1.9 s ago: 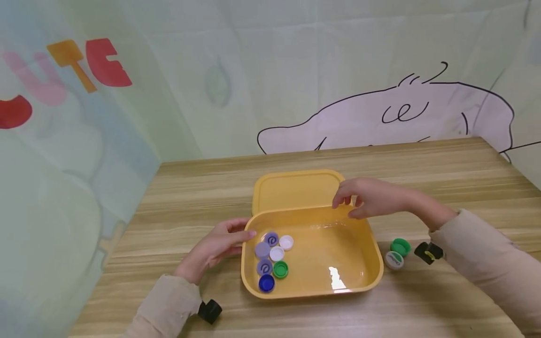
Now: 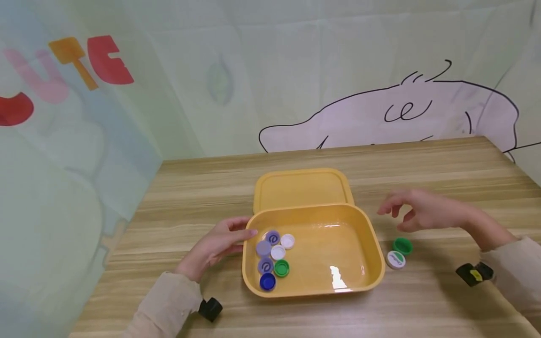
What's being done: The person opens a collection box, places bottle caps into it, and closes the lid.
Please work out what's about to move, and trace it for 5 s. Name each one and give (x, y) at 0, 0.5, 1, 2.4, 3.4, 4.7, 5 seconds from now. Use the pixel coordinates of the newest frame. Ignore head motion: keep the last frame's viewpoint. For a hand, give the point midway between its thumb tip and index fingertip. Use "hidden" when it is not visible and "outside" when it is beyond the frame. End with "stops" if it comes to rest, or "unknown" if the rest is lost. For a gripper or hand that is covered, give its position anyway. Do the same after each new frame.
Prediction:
green bottle cap: (402, 247) (402, 247) (402, 247) (401, 244) (399, 236) (385, 221) (380, 217)
right hand: (375, 223) (382, 231) (384, 239) (385, 246) (386, 240) (370, 226) (367, 223)

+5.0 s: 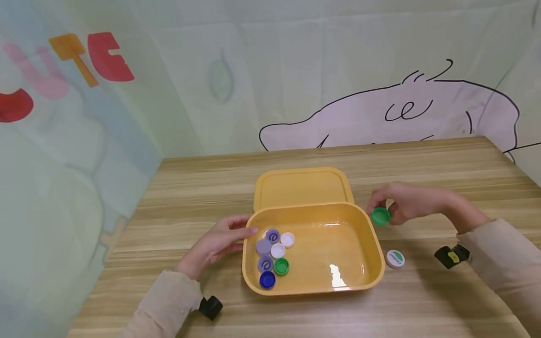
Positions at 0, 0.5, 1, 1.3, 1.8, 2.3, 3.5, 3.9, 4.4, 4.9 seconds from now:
green bottle cap: (380, 216) (375, 212) (362, 208) (352, 208) (336, 210) (328, 214) (310, 226) (303, 239) (301, 257) (303, 268)
right hand: (367, 222) (361, 216) (348, 212) (340, 211) (325, 213) (316, 218) (300, 230) (294, 241) (292, 259) (295, 270)

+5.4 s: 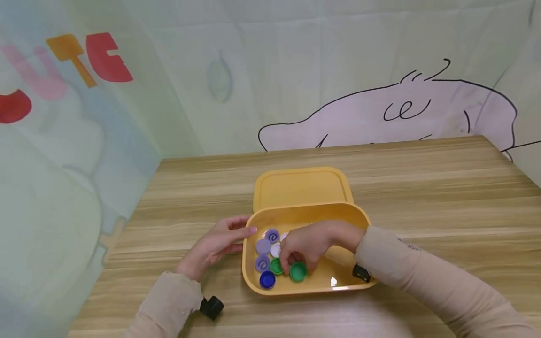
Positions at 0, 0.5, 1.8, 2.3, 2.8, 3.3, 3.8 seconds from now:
right hand: (289, 272) (285, 273) (283, 263) (287, 254) (291, 244) (298, 237) (312, 230)

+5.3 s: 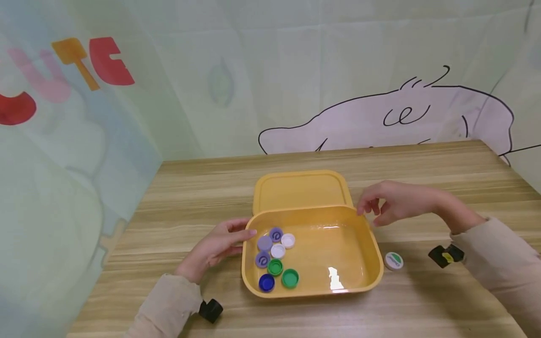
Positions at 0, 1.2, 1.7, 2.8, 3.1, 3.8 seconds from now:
right hand: (354, 221) (364, 233) (358, 238) (355, 242) (357, 240) (364, 235)

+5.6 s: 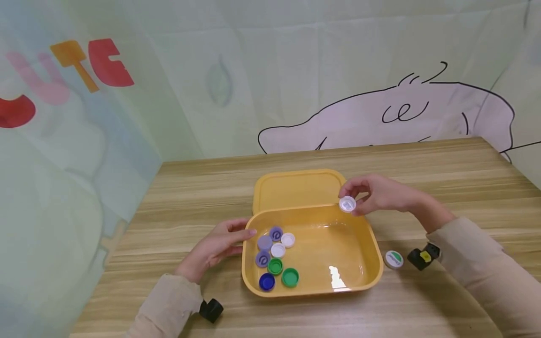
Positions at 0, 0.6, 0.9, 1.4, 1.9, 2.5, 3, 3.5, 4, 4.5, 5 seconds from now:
white bottle cap with gray code inside: (347, 204) (330, 208) (321, 210) (313, 212) (306, 214) (294, 225) (292, 236) (297, 247) (301, 252) stops
right hand: (335, 207) (319, 210) (310, 213) (302, 216) (295, 217) (284, 227) (282, 238) (288, 249) (292, 254) (291, 253) (288, 254)

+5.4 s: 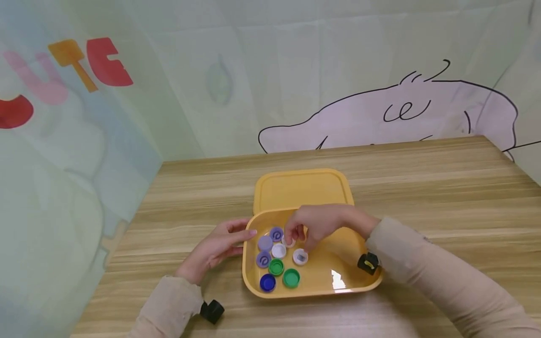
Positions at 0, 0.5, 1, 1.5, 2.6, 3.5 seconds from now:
right hand: (288, 249) (288, 238) (294, 229) (305, 224) (338, 219) (358, 224)

